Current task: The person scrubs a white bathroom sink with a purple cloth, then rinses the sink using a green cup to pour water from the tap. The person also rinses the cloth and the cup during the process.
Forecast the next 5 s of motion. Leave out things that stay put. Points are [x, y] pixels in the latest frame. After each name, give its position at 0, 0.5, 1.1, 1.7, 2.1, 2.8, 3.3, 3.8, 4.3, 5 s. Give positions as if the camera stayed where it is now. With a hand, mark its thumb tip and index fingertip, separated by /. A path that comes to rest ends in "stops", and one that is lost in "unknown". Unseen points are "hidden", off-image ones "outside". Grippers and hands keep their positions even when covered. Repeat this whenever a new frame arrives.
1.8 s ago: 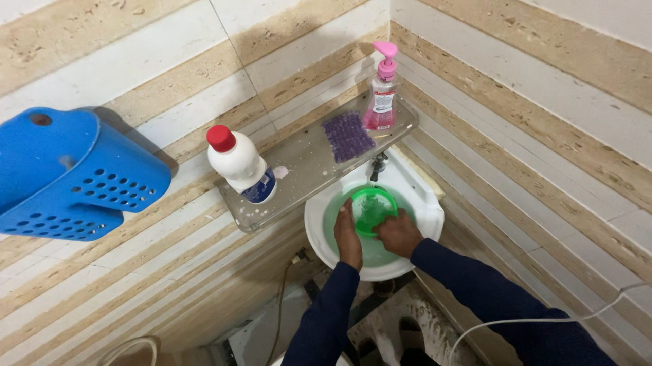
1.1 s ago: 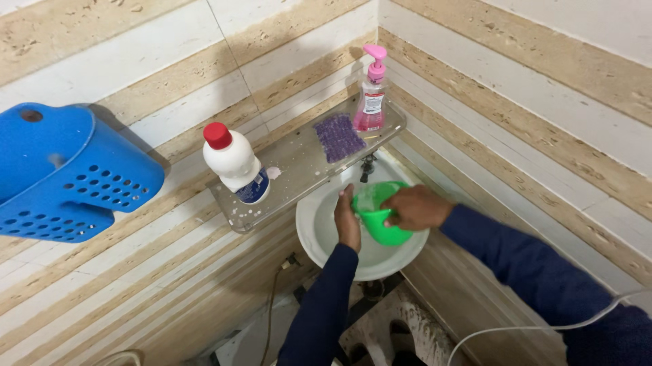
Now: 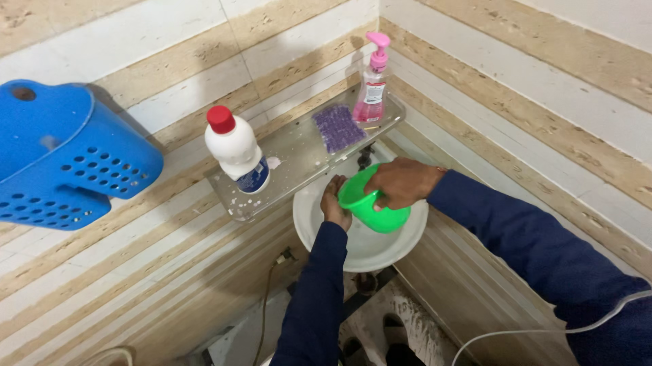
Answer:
green plastic cup: [375, 199] [366, 199] [353, 216] [375, 236] [386, 243] [428, 242] [445, 236] [427, 243] [458, 225] [451, 225]
left hand: [331, 185]/[338, 176] [318, 195]/[318, 187] [311, 207]/[316, 199] [317, 226]/[324, 216] [330, 227]/[339, 217] [373, 225]/[376, 217] [372, 226]/[371, 215] [338, 235]/[340, 225] [344, 239]/[347, 229] [346, 239]/[349, 229]
right hand: [381, 211]/[370, 195] [376, 217]/[368, 204] [364, 238]/[355, 227] [391, 253]/[378, 250] [403, 260]/[389, 256] [438, 260]/[427, 257] [453, 257]/[441, 248] [435, 264]/[420, 250] [440, 219]/[433, 204] [433, 212]/[430, 200]

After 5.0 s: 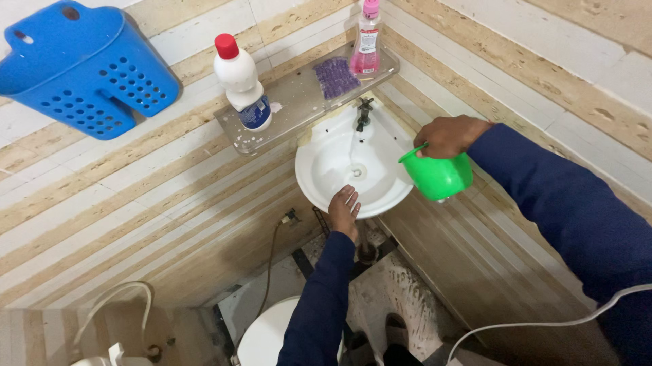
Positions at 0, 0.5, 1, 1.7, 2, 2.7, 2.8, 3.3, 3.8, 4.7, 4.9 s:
green plastic cup: [437, 171] [430, 144] [436, 171] [424, 150] [422, 167] [399, 156] [389, 155] [356, 158] stops
left hand: [344, 193]/[348, 186] [345, 193]/[348, 186] [351, 187]/[353, 182] [346, 181]/[350, 176] [338, 183]/[343, 178] [336, 181]/[341, 177] [336, 181]/[341, 177] [329, 184]/[330, 180] [328, 181]/[331, 177] [335, 176]/[336, 172] [333, 176]/[334, 173]
right hand: [420, 156]/[420, 150] [417, 130]/[417, 121] [416, 153]/[418, 143] [408, 135]/[408, 128] [398, 152]/[398, 147] [389, 139]/[389, 135] [388, 142]/[385, 138] [372, 179]/[366, 178] [370, 185]/[364, 181] [362, 153]/[356, 154] [361, 154]/[355, 153]

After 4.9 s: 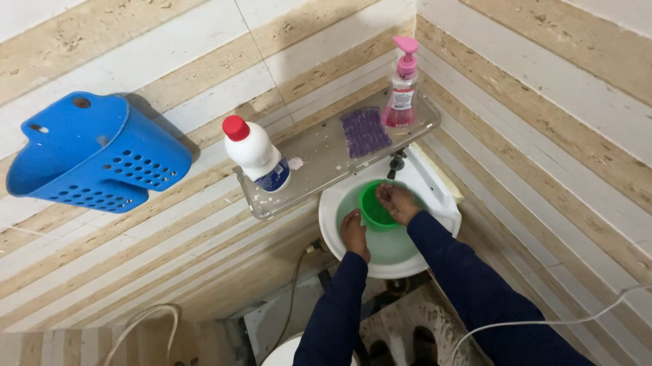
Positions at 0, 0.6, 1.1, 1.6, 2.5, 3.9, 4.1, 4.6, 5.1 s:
left hand: [356, 214]/[358, 209] [362, 212]/[361, 204] [359, 214]/[361, 207] [362, 215]/[361, 209] [363, 214]/[361, 206] [364, 215]/[361, 208] [363, 214]/[360, 206] [359, 205]/[359, 198] [366, 198]/[377, 195]
right hand: [389, 186]/[382, 185] [384, 185]/[385, 194] [377, 185]/[383, 194] [381, 203]/[378, 202] [374, 200]/[377, 199] [389, 203]/[383, 202] [394, 201]/[389, 198] [395, 198]/[389, 192] [391, 196]/[385, 191]

